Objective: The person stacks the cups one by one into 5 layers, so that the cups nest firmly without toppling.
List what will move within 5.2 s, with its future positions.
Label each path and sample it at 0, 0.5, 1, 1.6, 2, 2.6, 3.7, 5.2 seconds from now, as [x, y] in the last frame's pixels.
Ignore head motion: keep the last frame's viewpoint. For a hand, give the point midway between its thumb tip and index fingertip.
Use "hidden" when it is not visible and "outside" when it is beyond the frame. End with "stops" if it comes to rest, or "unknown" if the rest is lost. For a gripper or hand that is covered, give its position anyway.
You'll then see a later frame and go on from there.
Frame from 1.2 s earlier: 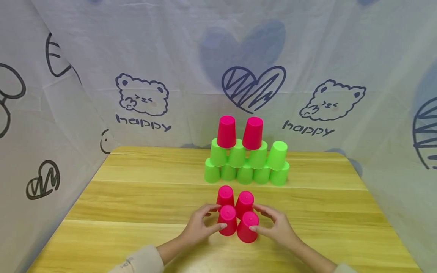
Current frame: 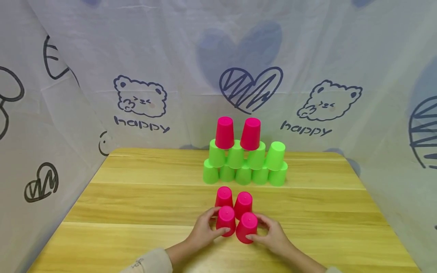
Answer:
pink plastic cup: [226, 221] [223, 221] [215, 217] [205, 208] [200, 202] [196, 188] [195, 163] [208, 135]
pink plastic cup: [247, 227] [253, 225] [262, 220] [269, 206] [273, 196] [279, 178] [279, 147] [274, 135]
left hand: [226, 215] [223, 213] [215, 209] [206, 202] [200, 196] [196, 183] [194, 160] [208, 133]
right hand: [245, 220] [250, 218] [259, 213] [267, 201] [271, 191] [276, 174] [274, 144] [270, 132]

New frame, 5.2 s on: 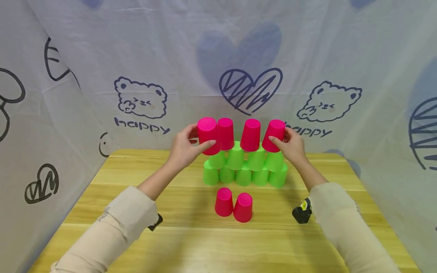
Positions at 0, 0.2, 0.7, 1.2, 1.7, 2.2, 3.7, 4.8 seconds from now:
pink plastic cup: [208, 136] [209, 133] [212, 126] [218, 119] [222, 113] [225, 108] [236, 109] [242, 110]
left hand: [208, 134] [209, 132] [211, 124] [217, 118] [220, 111] [222, 106] [234, 106] [239, 106]
right hand: [270, 133] [271, 133] [282, 132] [276, 152] [263, 170] [251, 187] [241, 203] [241, 203]

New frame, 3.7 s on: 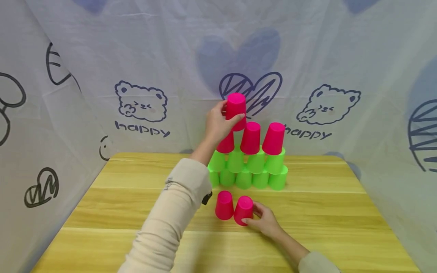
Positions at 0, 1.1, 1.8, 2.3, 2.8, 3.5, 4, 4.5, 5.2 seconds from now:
pink plastic cup: [244, 211] [244, 210] [244, 211] [247, 208] [252, 198] [257, 192] [259, 184] [262, 174] [269, 157]
left hand: [234, 109] [239, 109] [236, 110] [224, 116] [213, 126] [205, 152] [209, 171] [214, 184] [221, 196]
right hand: [242, 206] [242, 207] [242, 207] [245, 203] [249, 195] [255, 188] [257, 182] [259, 173] [265, 157]

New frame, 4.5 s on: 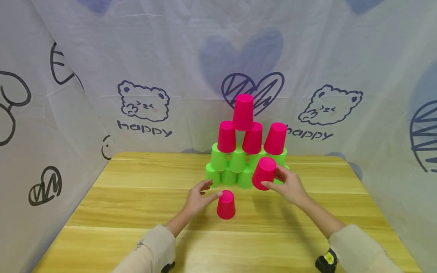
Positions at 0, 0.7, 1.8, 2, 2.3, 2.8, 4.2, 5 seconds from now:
pink plastic cup: [264, 174] [271, 157] [276, 124] [276, 120] [274, 118] [272, 112] stops
pink plastic cup: [226, 205] [226, 204] [226, 205] [226, 205] [226, 204] [226, 204] [219, 194] [215, 171]
left hand: [215, 184] [223, 196] [224, 201] [225, 201] [225, 201] [225, 201] [217, 190] [214, 171]
right hand: [261, 173] [267, 157] [272, 126] [271, 123] [269, 119] [268, 114] stops

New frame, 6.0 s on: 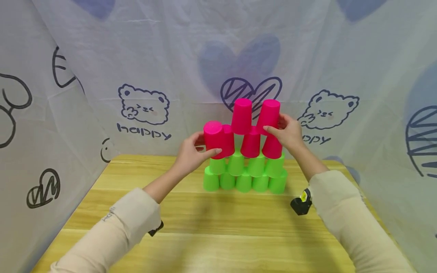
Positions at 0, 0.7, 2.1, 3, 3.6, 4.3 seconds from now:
pink plastic cup: [215, 140] [220, 120] [239, 87] [255, 84] [259, 87] [260, 86]
left hand: [214, 143] [217, 124] [236, 93] [251, 89] [255, 91] [256, 97]

